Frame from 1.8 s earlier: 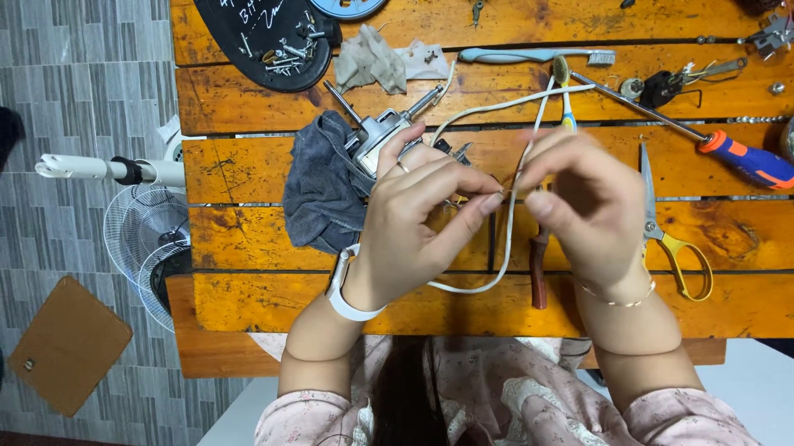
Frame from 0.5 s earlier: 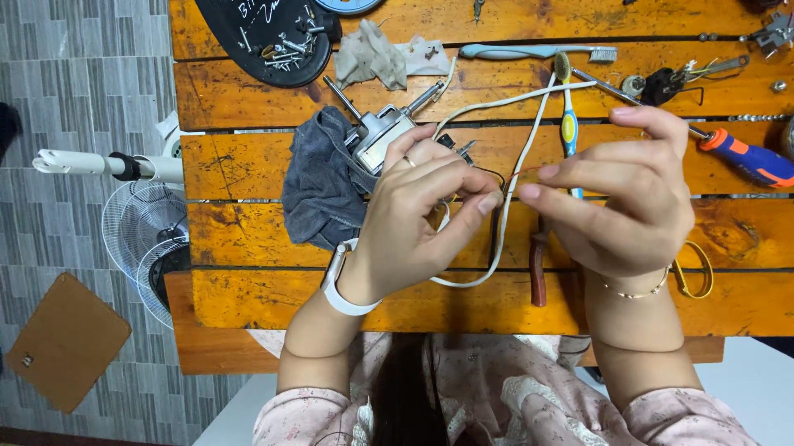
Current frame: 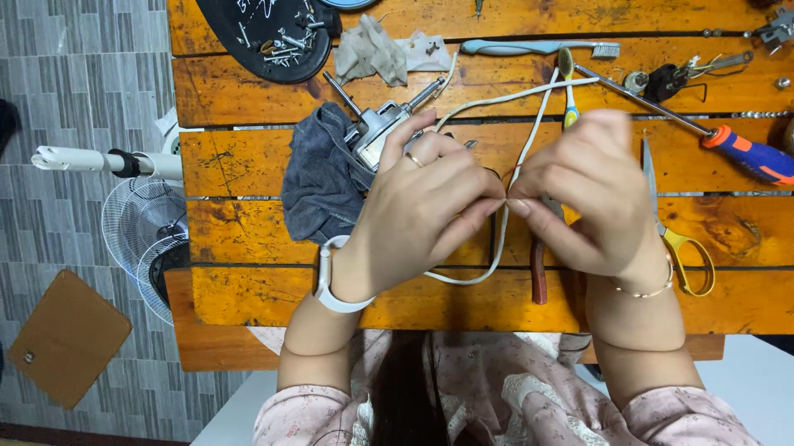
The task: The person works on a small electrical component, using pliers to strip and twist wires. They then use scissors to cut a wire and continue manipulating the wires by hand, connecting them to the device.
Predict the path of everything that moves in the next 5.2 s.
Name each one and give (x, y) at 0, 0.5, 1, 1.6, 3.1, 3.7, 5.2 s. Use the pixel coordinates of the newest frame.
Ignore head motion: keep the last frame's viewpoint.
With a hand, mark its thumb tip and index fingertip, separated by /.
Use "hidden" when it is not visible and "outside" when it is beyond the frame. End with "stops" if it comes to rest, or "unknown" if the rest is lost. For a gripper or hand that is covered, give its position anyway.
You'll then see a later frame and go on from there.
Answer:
white power cord with stripped wire ends: (502, 235) (500, 232) (498, 229) (497, 237) (502, 226) (510, 230) (523, 233)
left hand: (502, 199)/(493, 198) (486, 200)/(482, 208) (484, 206)/(481, 213) (491, 216)/(489, 219) (497, 195)/(493, 200) (511, 207)/(504, 207) (503, 188)/(495, 190)
right hand: (514, 200)/(522, 199) (542, 202)/(549, 176) (525, 210)/(509, 207) (507, 222)/(521, 231) (541, 207)/(529, 209) (523, 200)/(529, 211) (521, 177)/(528, 190)

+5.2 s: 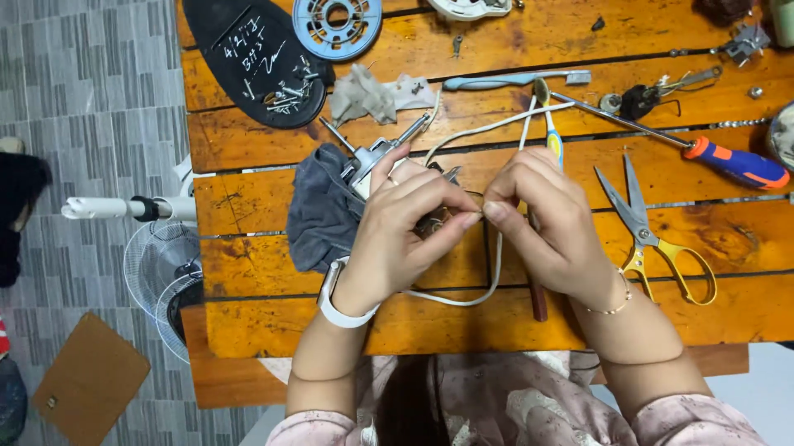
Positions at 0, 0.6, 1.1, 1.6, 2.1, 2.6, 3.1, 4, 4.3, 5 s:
metal fan motor with wires: (385, 168) (385, 168) (385, 168) (385, 168) (385, 168) (385, 168) (385, 168) (385, 168) (385, 168) (393, 183)
white power cord with stripped wire ends: (499, 254) (495, 250) (492, 251) (494, 249) (515, 275) (496, 249) (485, 253) (491, 250) (492, 246) (456, 240)
left hand: (477, 214)/(470, 217) (473, 218)/(469, 216) (474, 222)/(475, 223) (473, 220)/(476, 226) (472, 228)/(481, 229) (483, 229)/(489, 228) (466, 231)/(475, 236) (480, 230)/(475, 233) (456, 226)/(452, 229) (357, 181)/(358, 182)
right hand: (490, 204)/(501, 214) (555, 178)/(539, 199) (494, 218)/(489, 211) (506, 227)/(492, 216) (503, 222)/(507, 229) (506, 210)/(516, 233) (493, 236)/(493, 230) (525, 206)/(527, 211) (578, 174)/(574, 183) (478, 202)/(479, 169)

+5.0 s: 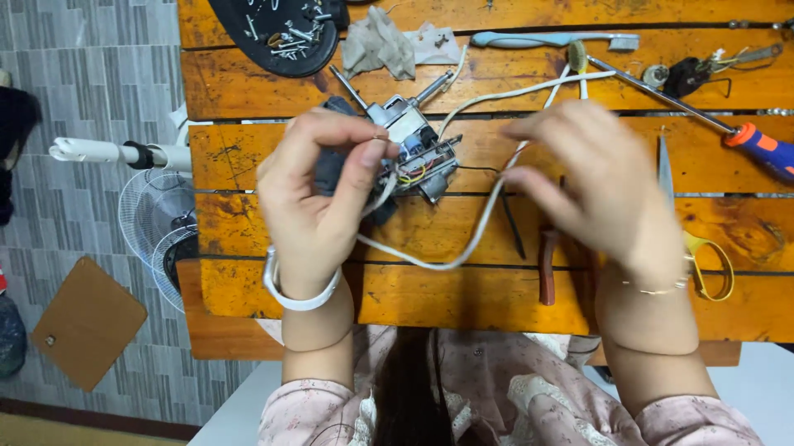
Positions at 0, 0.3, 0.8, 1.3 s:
metal fan motor with wires: (411, 145) (409, 139) (387, 149) (386, 165)
white power cord with stripped wire ends: (485, 217) (461, 205) (438, 216) (442, 235)
left hand: (377, 138)/(377, 140) (359, 118)/(363, 121) (354, 154)/(354, 157) (396, 230)/(365, 196)
right hand: (506, 174)/(510, 137) (463, 189)/(461, 139) (560, 252)/(584, 218) (538, 285)/(585, 239)

